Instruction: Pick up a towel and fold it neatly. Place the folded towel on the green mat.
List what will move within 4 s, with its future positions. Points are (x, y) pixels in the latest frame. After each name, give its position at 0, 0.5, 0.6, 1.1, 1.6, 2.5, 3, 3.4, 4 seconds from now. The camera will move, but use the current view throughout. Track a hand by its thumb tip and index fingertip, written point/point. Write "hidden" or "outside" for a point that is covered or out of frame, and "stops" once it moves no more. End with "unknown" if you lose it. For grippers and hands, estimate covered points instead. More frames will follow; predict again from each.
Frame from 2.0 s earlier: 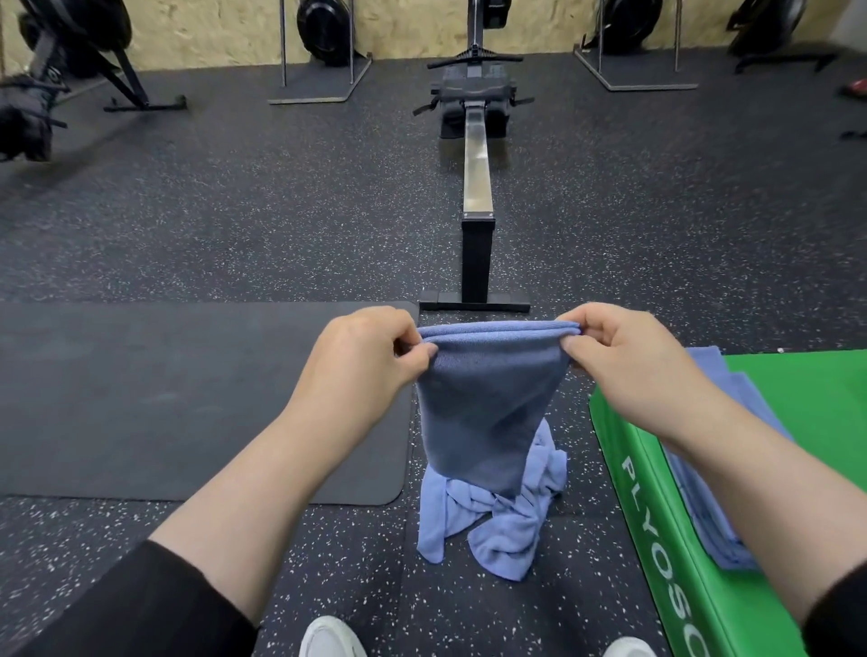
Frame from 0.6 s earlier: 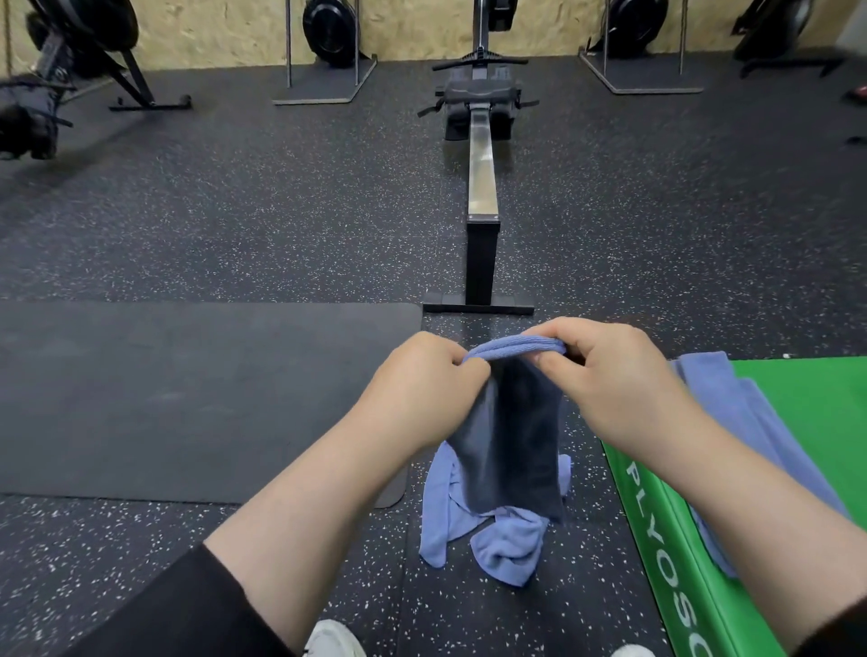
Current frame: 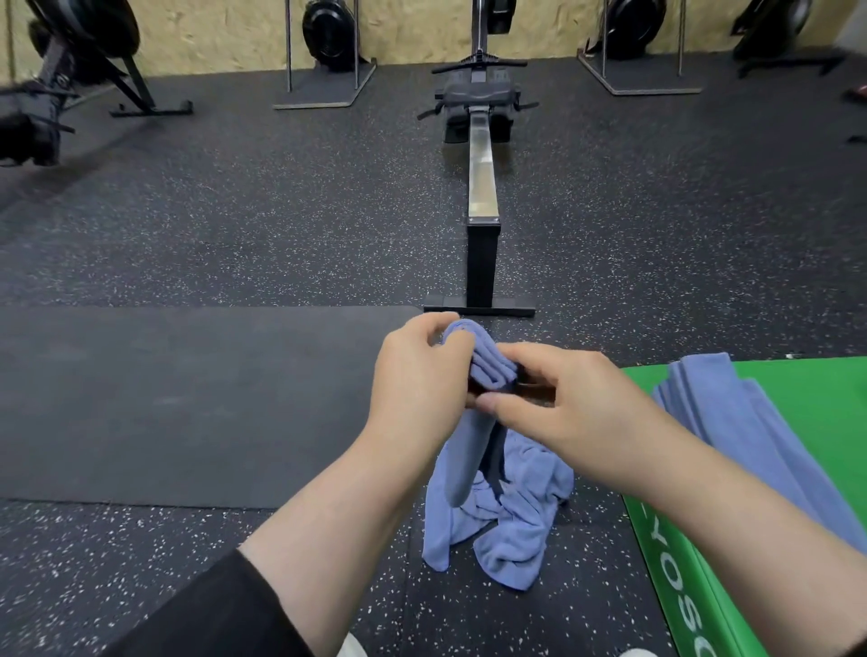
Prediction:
blue towel: (474, 413) (508, 403) (506, 399) (472, 377) (474, 371) (803, 393) (833, 476) (771, 482) (794, 444)
left hand: (460, 341)/(477, 322) (505, 335)/(504, 330) (500, 320)/(498, 313) (453, 272)/(454, 274) (406, 252)/(405, 257) (761, 268)/(754, 261) (842, 350)/(831, 351) (748, 410)/(742, 404) (631, 425)/(623, 417)
right hand: (486, 395)/(468, 370) (520, 343)/(519, 309) (506, 377)/(499, 345) (463, 429)/(466, 399) (521, 391)/(554, 433) outside outside outside (706, 439)/(698, 422)

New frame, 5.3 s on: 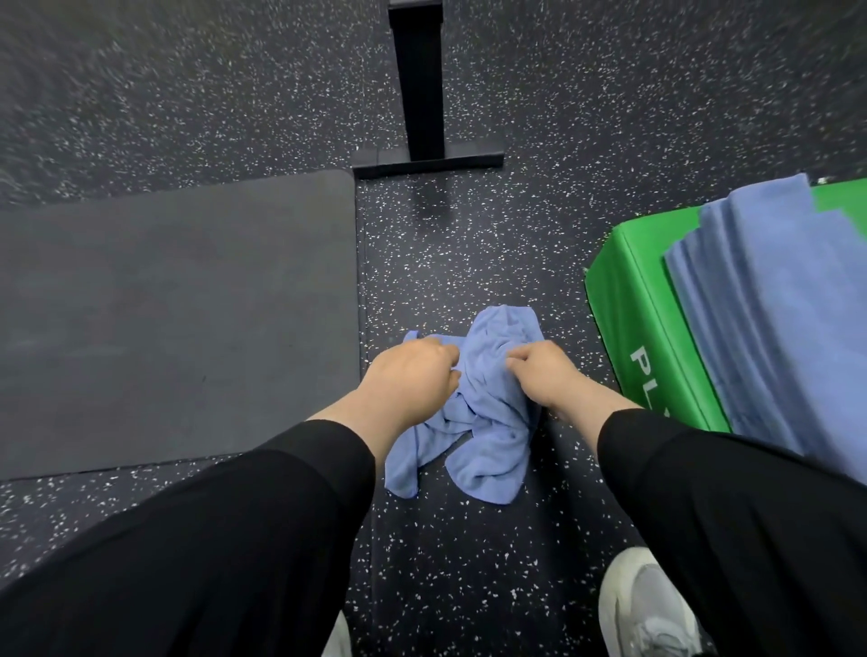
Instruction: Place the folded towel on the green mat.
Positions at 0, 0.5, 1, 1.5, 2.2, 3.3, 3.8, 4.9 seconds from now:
blue towel with logo: (496, 404) (519, 305) (625, 444) (423, 483) (570, 452) (507, 395) (543, 399) (497, 356)
left hand: (444, 361)/(434, 369) (463, 238)/(451, 224) (503, 226)/(505, 271) (639, 173)/(563, 275) (491, 89)/(500, 212) (291, 74)/(368, 153) (399, 66)/(470, 7) outside/(81, 117)
right hand: (510, 361)/(509, 371) (578, 174)/(546, 167) unknown

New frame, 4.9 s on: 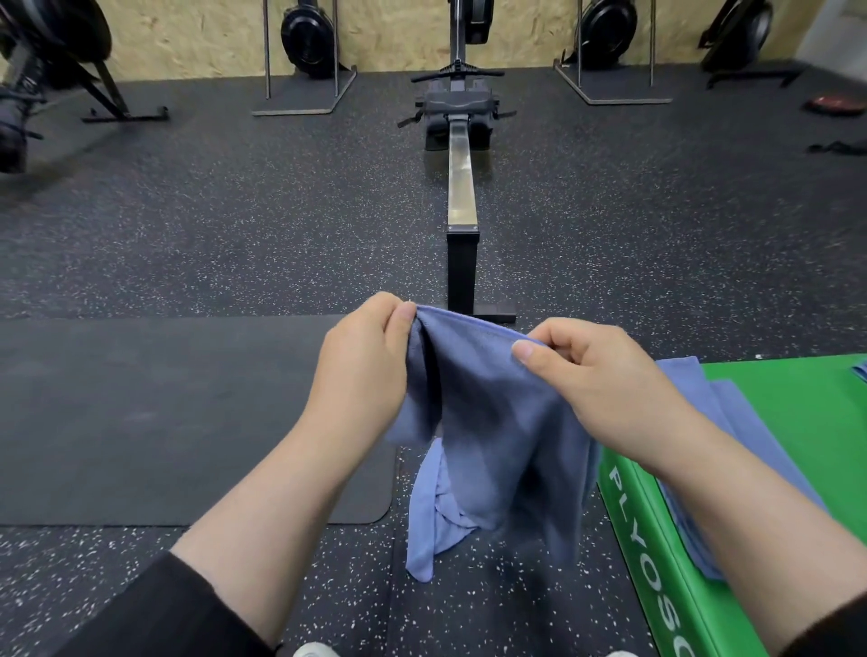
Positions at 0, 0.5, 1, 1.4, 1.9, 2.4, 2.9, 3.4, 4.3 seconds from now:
blue towel with logo: (499, 420) (515, 466) (490, 421) (510, 455) (491, 435) (512, 461) (498, 443) (510, 455) (478, 426)
left hand: (402, 304)/(399, 341) (515, 373)/(525, 359) (403, 308)/(400, 341) (511, 375)/(523, 336) (420, 309)/(420, 342) (512, 374)/(512, 361) (463, 348)/(468, 361) (506, 378)/(513, 360) (470, 336)/(465, 310)
right hand: (515, 344)/(528, 373) (516, 366)/(493, 374) (518, 361)/(542, 389) (514, 361)/(496, 371) (505, 372)/(527, 393) (513, 372)/(491, 375) (502, 370)/(519, 385) (506, 365)/(491, 372) (518, 357)/(491, 362)

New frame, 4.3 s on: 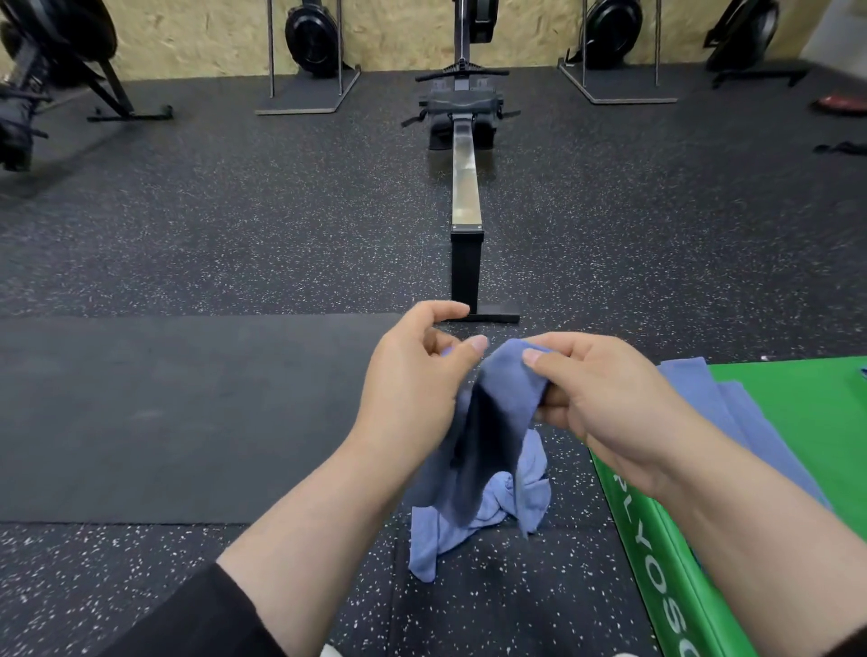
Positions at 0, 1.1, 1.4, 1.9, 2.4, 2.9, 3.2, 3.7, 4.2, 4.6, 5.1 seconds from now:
blue towel with logo: (485, 427) (490, 438) (512, 455) (486, 480) (503, 463) (504, 460) (475, 484) (501, 465) (495, 439) (447, 450) (477, 555)
left hand: (477, 337)/(472, 311) (462, 348)/(478, 296) (508, 379)/(506, 387) (500, 394)/(497, 422) (406, 425)/(424, 427) (294, 447)/(322, 451) (279, 417)/(318, 414) (301, 416)/(315, 410) (311, 355)/(321, 364) (387, 326)/(388, 345) (522, 364)/(497, 354)
right hand: (526, 358)/(499, 363) (530, 360)/(499, 357) (533, 362)/(506, 371) (551, 350)/(531, 361) (610, 328)/(583, 335) (661, 380)/(644, 391) (666, 395)/(656, 407) (704, 370)/(688, 371) (693, 354)/(671, 355) (636, 404)/(632, 380) (484, 404)/(494, 419)

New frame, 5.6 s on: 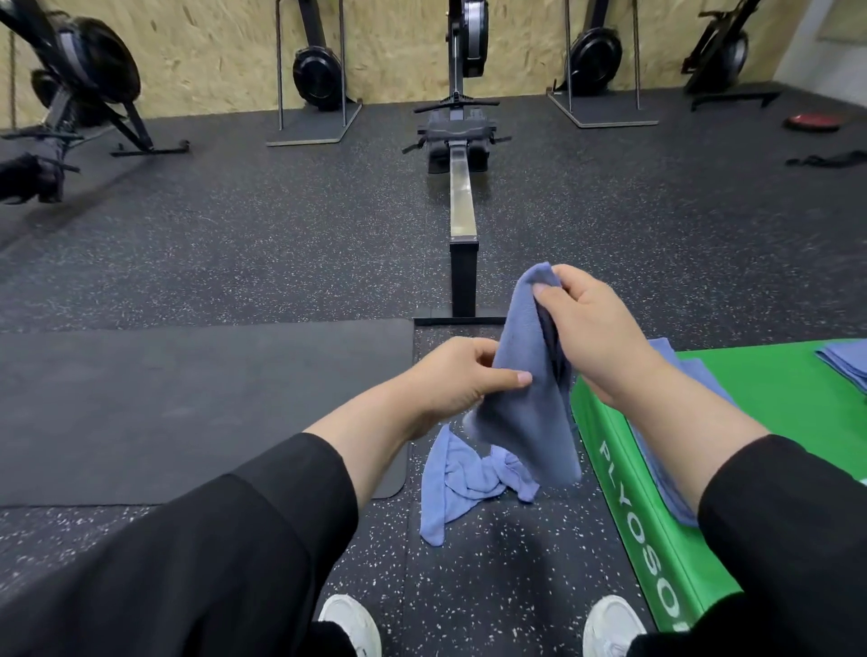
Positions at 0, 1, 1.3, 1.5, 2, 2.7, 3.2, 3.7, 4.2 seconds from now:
blue towel with logo: (528, 386) (457, 377) (459, 383) (467, 396) (468, 391) (474, 407) (480, 371) (477, 422) (496, 397)
left hand: (526, 379)/(519, 379) (331, 329)/(327, 344) (333, 323)/(333, 342) (338, 323)/(343, 339) (347, 338)/(356, 339) (339, 339)/(348, 346) (337, 314)/(348, 315) (413, 332)/(412, 325) (503, 320)/(515, 320)
right hand: (537, 285)/(536, 306) (570, 320)/(571, 341) (574, 315)/(567, 333) (575, 315)/(563, 322) (586, 319)/(577, 319) (601, 327)/(597, 331) (611, 301)/(603, 306) (550, 344)/(547, 340) (505, 331)/(489, 340)

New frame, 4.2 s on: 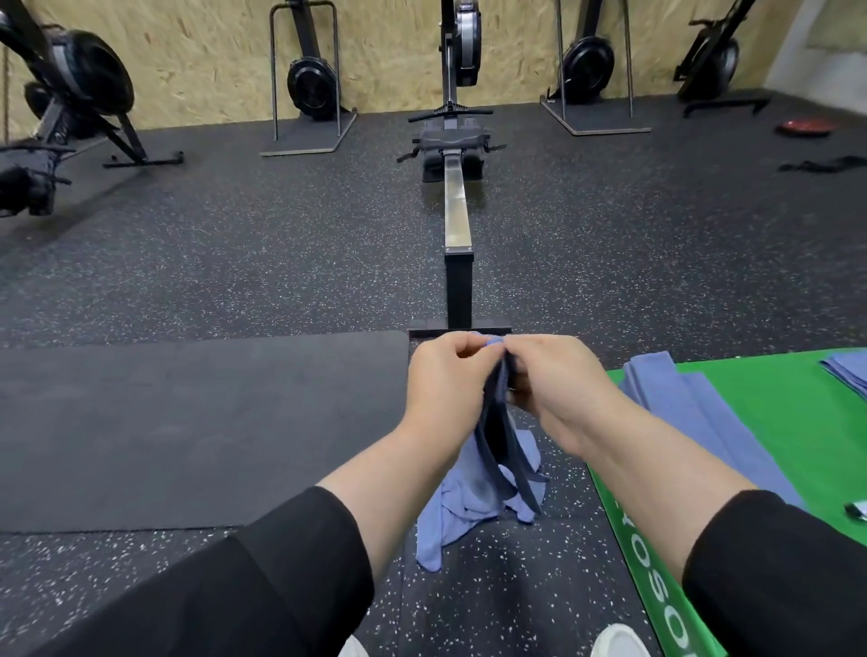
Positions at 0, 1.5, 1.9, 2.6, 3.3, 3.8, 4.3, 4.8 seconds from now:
blue towel with logo: (490, 427) (477, 412) (484, 411) (499, 419) (443, 410) (476, 416) (435, 380) (443, 386)
left hand: (498, 344)/(509, 344) (421, 363)/(397, 364) (418, 341)/(426, 347) (463, 363)/(437, 378) (430, 340)/(445, 352) (464, 325)/(459, 330) (407, 262)/(401, 261) (411, 284)/(414, 281)
right hand: (500, 355)/(483, 364) (535, 346)/(521, 353) (544, 335)/(533, 340) (493, 335)/(492, 337) (449, 383)/(420, 347) (477, 337)/(478, 314) (446, 361)/(434, 375) (444, 449)/(451, 430)

